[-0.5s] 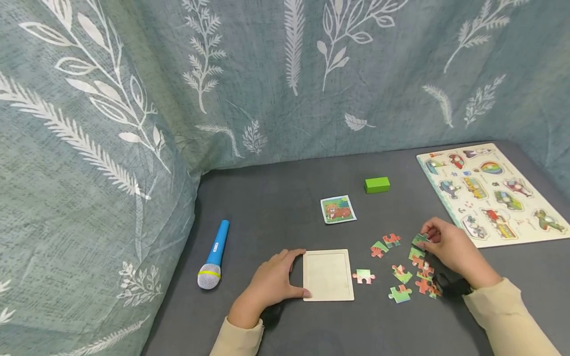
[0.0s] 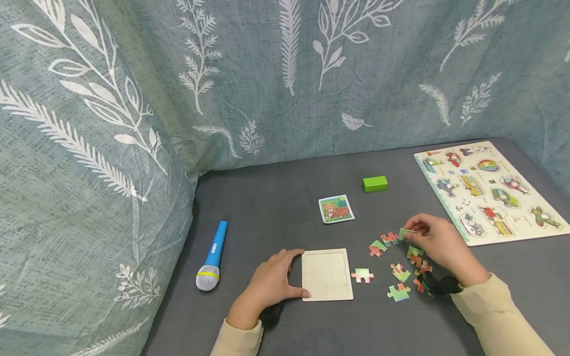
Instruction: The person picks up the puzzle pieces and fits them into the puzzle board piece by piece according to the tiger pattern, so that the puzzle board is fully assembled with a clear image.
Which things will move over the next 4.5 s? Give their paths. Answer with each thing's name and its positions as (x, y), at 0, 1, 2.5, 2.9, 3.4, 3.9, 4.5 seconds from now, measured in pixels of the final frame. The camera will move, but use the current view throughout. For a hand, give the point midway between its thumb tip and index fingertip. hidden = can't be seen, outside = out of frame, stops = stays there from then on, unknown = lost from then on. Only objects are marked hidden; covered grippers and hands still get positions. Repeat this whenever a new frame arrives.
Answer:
blue-green corner puzzle piece: (406, 234) (342, 260) (336, 258) stops
right hand: (387, 231) (330, 256) (329, 269) (339, 257) (377, 237) (377, 240) (376, 243)

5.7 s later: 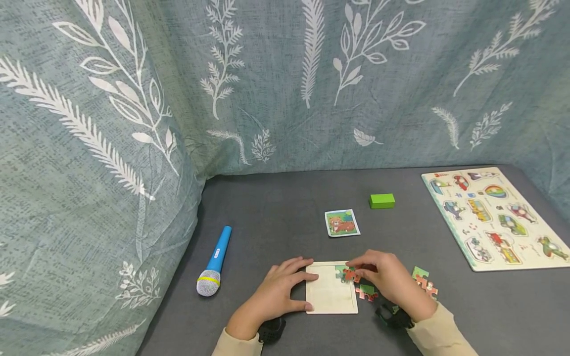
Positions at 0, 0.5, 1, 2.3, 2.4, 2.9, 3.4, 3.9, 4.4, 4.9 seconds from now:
mostly red edge puzzle piece: (351, 275) (342, 283) stops
right hand: (337, 267) (329, 276) (330, 285) (331, 290) (330, 291) (331, 290) (331, 288) (333, 287) (331, 287) (332, 292)

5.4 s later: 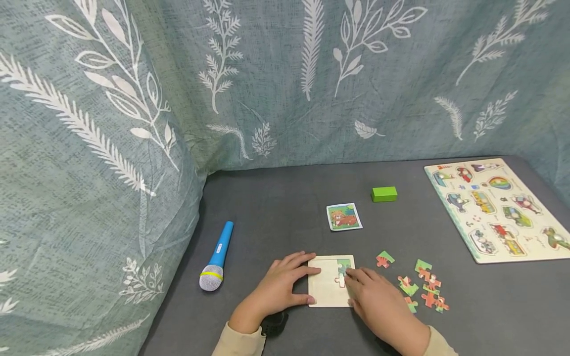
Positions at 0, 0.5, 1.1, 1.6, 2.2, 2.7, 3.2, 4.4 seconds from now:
left hand: (305, 281) (306, 282) (306, 281) (315, 267) (322, 262) stops

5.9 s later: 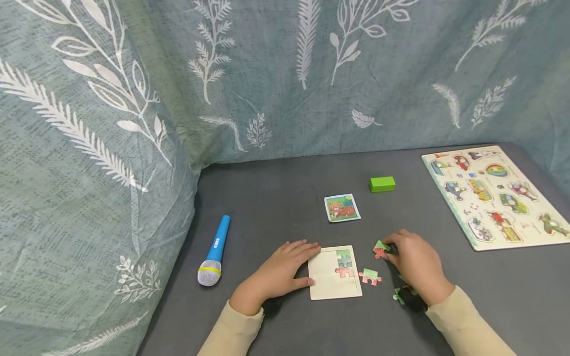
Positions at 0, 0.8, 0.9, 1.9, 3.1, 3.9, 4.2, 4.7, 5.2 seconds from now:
red and green corner puzzle piece: (381, 249) (367, 245) (366, 244) (350, 275) (345, 285) stops
right hand: (368, 250) (353, 244) (351, 246) (334, 275) (334, 286) (336, 296) (339, 295) (360, 276) (354, 270)

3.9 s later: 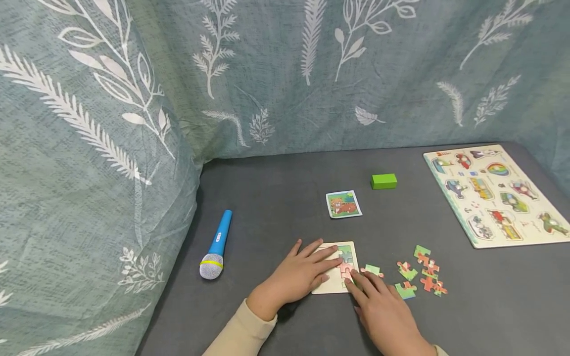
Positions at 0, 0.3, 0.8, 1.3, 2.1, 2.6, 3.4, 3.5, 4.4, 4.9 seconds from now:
green puzzle piece with two red tabs: (372, 270) (372, 270) (371, 272) (371, 261) (344, 246) (341, 250) (335, 281) stops
right hand: (337, 292) (340, 290) (361, 272) (355, 266) (332, 242) (323, 244) (316, 274) (321, 275) (334, 290) (334, 289)

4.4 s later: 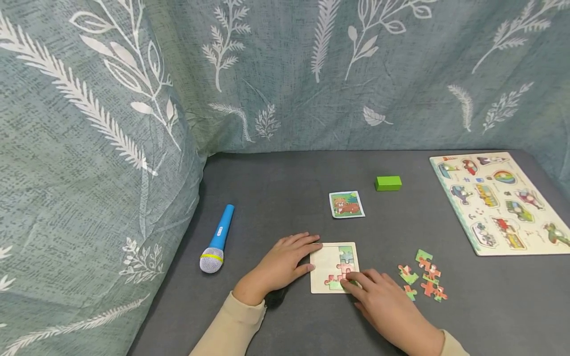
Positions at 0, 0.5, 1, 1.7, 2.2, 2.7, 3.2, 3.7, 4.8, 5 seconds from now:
green puzzle piece with orange corner: (410, 292) (410, 292) (410, 292) (410, 292) (410, 292) (410, 292) (406, 292) (384, 280) (347, 247) (344, 249)
right hand: (334, 289) (335, 288) (336, 291) (330, 297) (357, 283) (383, 289) (387, 297) (371, 286) (334, 248) (331, 243)

